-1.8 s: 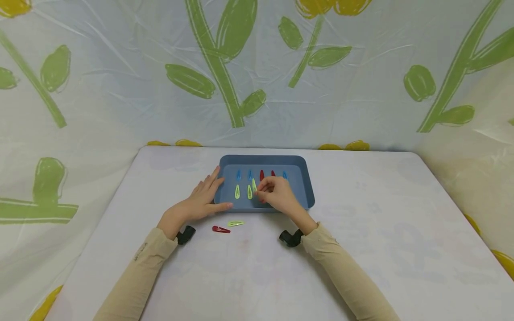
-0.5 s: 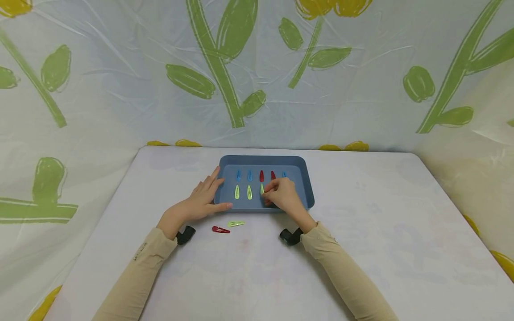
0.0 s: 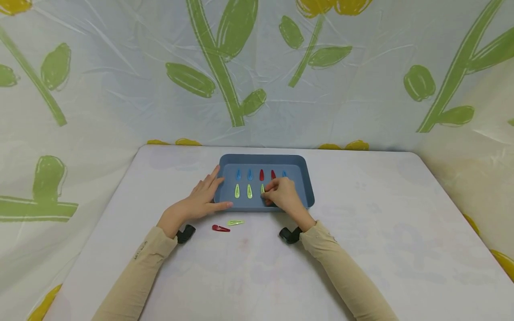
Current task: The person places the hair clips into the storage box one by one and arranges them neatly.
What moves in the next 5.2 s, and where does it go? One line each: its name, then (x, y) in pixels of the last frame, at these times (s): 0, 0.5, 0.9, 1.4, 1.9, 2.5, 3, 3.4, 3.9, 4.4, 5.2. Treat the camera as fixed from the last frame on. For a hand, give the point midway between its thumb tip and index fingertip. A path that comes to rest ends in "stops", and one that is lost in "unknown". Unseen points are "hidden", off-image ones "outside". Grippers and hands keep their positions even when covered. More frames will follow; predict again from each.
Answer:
green hair clip: (235, 223) (235, 223) (235, 223) (235, 223) (235, 223) (234, 224) (240, 235) (241, 235) (241, 232) (240, 229) (241, 219)
right hand: (264, 195) (264, 196) (264, 190) (255, 188) (240, 207) (236, 230) (239, 235) (242, 236) (242, 237) (244, 232) (252, 219)

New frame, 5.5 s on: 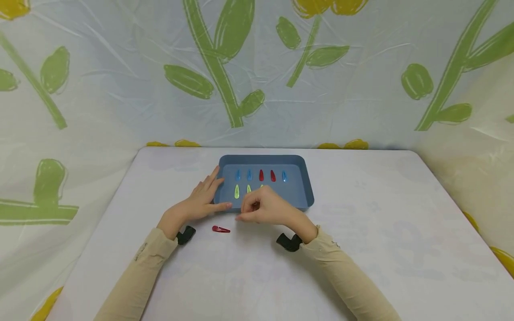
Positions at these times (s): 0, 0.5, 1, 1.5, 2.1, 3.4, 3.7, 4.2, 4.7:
green hair clip: (239, 218) (254, 197) (271, 183) (277, 182) (275, 185) (274, 191) stops
right hand: (244, 221) (249, 199) (266, 185) (270, 184) (274, 182) (275, 190) (276, 190) (276, 190) (272, 183)

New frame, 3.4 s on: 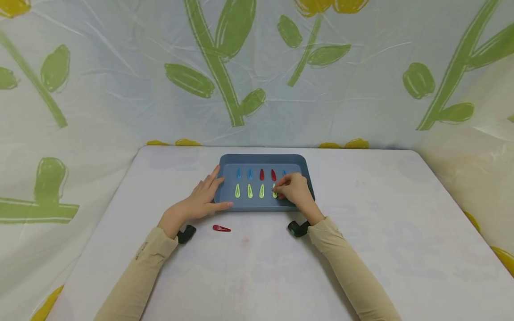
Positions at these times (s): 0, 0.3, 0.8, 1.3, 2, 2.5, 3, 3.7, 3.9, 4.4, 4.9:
red hair clip: (222, 228) (222, 228) (222, 228) (222, 228) (222, 228) (222, 228) (220, 237) (225, 237) (225, 240) stops
right hand: (275, 190) (277, 190) (276, 190) (273, 182) (244, 193) (222, 227) (223, 242) (223, 237) (225, 244) (235, 246) (236, 242)

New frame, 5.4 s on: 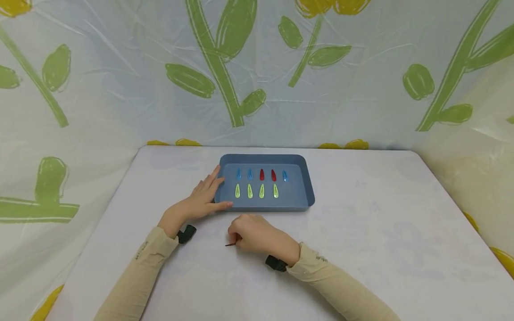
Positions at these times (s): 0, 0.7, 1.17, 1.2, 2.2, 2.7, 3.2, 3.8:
red hair clip: (231, 244) (240, 224) (252, 200) (253, 197) (284, 178) (284, 188) stops
right hand: (236, 244) (245, 225) (257, 202) (258, 201) (285, 175) (287, 186) (289, 190) (291, 193)

